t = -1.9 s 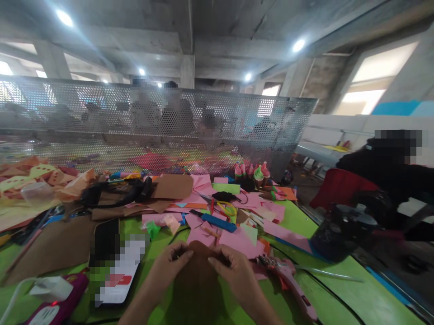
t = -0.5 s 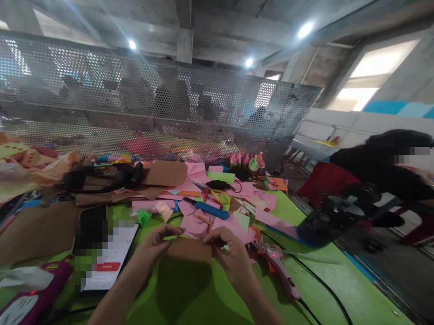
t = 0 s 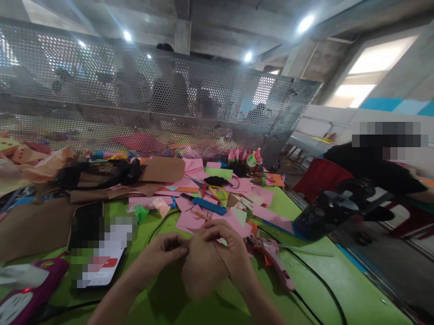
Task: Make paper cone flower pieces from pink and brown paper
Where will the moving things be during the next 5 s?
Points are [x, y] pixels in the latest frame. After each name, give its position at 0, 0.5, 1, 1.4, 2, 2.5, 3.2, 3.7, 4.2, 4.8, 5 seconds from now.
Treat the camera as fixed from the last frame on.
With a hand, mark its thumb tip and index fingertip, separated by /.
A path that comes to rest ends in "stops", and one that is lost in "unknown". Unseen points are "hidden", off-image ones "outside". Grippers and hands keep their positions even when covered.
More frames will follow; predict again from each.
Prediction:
small brown paper square: [203, 266] [197, 250] [197, 253] [197, 240] [180, 272] [189, 276] [192, 275] stops
yellow pen: hidden hidden hidden hidden hidden hidden hidden [212, 242] [229, 251] [226, 249] [225, 249]
left hand: [191, 248]/[191, 247] [187, 242]/[185, 242] [186, 246]/[182, 245] [184, 243]/[181, 239] [171, 300]/[182, 291] [189, 319]/[200, 283] [191, 317]/[198, 278] [190, 313]/[197, 277] [189, 306]/[192, 271] [184, 306]/[192, 272] [184, 306]/[193, 272]
right hand: [210, 237]/[205, 237] [204, 236]/[206, 238] [213, 225]/[213, 238] [212, 230]/[212, 222] [218, 229]/[215, 224] [230, 219]/[225, 215] [199, 210]/[199, 210] [209, 230]/[209, 216] [211, 244]/[207, 248] [210, 244]/[213, 250] [209, 244]/[212, 249]

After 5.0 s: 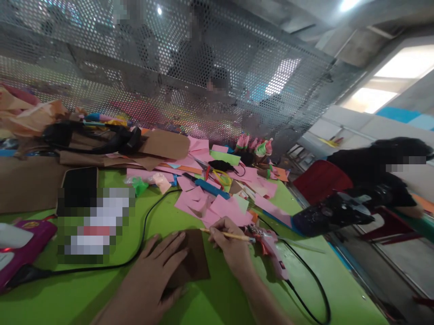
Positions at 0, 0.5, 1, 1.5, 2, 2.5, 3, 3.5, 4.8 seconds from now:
yellow pen: [228, 235] [228, 237] [230, 239] [232, 248] [236, 268] [238, 271] [228, 234] [225, 236] [237, 261]
left hand: [179, 282]/[191, 251] [178, 280]/[190, 252] [176, 279]/[190, 251] [179, 281]/[190, 252] [176, 278]/[190, 252] [175, 277]/[190, 252] [177, 277]/[191, 255] [177, 277]/[190, 255] [166, 268]/[187, 255]
right hand: [211, 228]/[213, 233] [212, 230]/[213, 234] [213, 235]/[215, 239] [216, 245]/[217, 249] [219, 262]/[220, 268] [220, 265]/[221, 267] [212, 229]/[215, 232] [211, 231]/[213, 236] [218, 258]/[222, 261]

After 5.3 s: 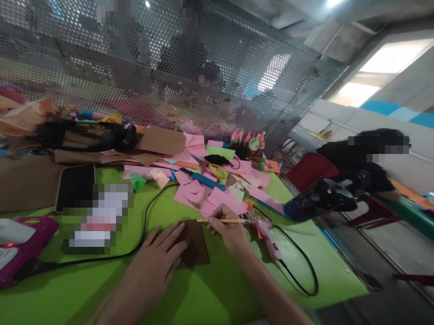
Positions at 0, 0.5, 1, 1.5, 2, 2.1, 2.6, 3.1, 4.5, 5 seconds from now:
yellow pen: [223, 221] [221, 221] [224, 233] [231, 255] [221, 224] [221, 223] [219, 225] [227, 251] [221, 240] [227, 246]
right hand: [210, 218]/[213, 221] [207, 218]/[210, 222] [210, 231]/[213, 234] [215, 256]/[219, 259] [208, 221]/[211, 225] [206, 219]/[209, 223] [206, 222]/[209, 225] [211, 250]/[215, 253] [207, 239]/[210, 241] [210, 243]/[214, 247]

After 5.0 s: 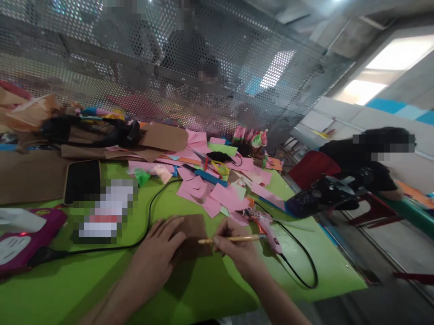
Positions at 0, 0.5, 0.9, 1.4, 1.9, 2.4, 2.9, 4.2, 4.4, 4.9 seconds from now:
yellow pen: [229, 239] [217, 218] [220, 225] [227, 254] [214, 218] [214, 223] [223, 255] [217, 241] [220, 256] [208, 221]
left hand: [175, 245]/[188, 238] [177, 246]/[188, 241] [174, 247]/[188, 238] [168, 241]/[181, 239] [168, 243]/[181, 240] [169, 243]/[182, 239] [168, 244]/[179, 241] [165, 244]/[176, 242] stops
right hand: [213, 237]/[217, 240] [203, 215]/[206, 218] [205, 224]/[208, 226] [211, 254]/[212, 257] [201, 215]/[204, 218] [201, 220]/[204, 223] [207, 253]/[208, 256] [201, 240]/[203, 243] [203, 254]/[206, 258] [195, 218]/[198, 220]

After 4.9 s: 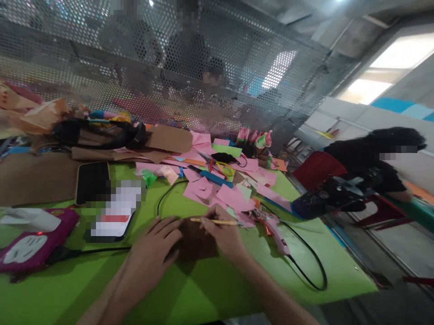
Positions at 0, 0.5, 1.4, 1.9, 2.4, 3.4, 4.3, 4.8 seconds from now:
yellow pen: [216, 222] [216, 226] [215, 223] [214, 224] [219, 257] [211, 225] [220, 260] [218, 231]
left hand: [172, 246]/[183, 242] [172, 245]/[183, 241] [170, 246]/[183, 241] [174, 245]/[184, 240] [167, 242]/[183, 239] [168, 242]/[182, 234] [170, 241]/[180, 237] [184, 258]/[194, 243]
right hand: [203, 219]/[206, 222] [203, 223]/[205, 227] [202, 220]/[205, 224] [201, 221]/[203, 224] [203, 255]/[204, 258] [198, 222]/[199, 225] [202, 258]/[206, 260] [205, 228]/[203, 228]

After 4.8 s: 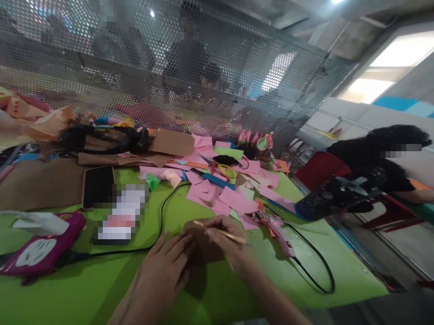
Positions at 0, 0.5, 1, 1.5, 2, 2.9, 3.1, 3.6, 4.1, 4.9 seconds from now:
yellow pen: [222, 233] [212, 233] [223, 234] [239, 234] [219, 241] [236, 240] [241, 239] [215, 246] [221, 243] [217, 249]
left hand: [189, 261]/[198, 245] [189, 261]/[198, 245] [191, 263]/[195, 247] [189, 262]/[196, 245] [187, 259]/[194, 252] [188, 262]/[196, 246] [187, 262]/[197, 250] [190, 270]/[202, 252] [194, 270]/[199, 253] [193, 282]/[193, 263]
right hand: [208, 231]/[207, 230] [202, 229]/[202, 231] [213, 228]/[212, 232] [227, 227]/[228, 232] [208, 235]/[208, 238] [223, 232]/[224, 236] [229, 231]/[231, 237] [204, 242]/[204, 244] [209, 238]/[209, 242] [205, 246]/[206, 248]

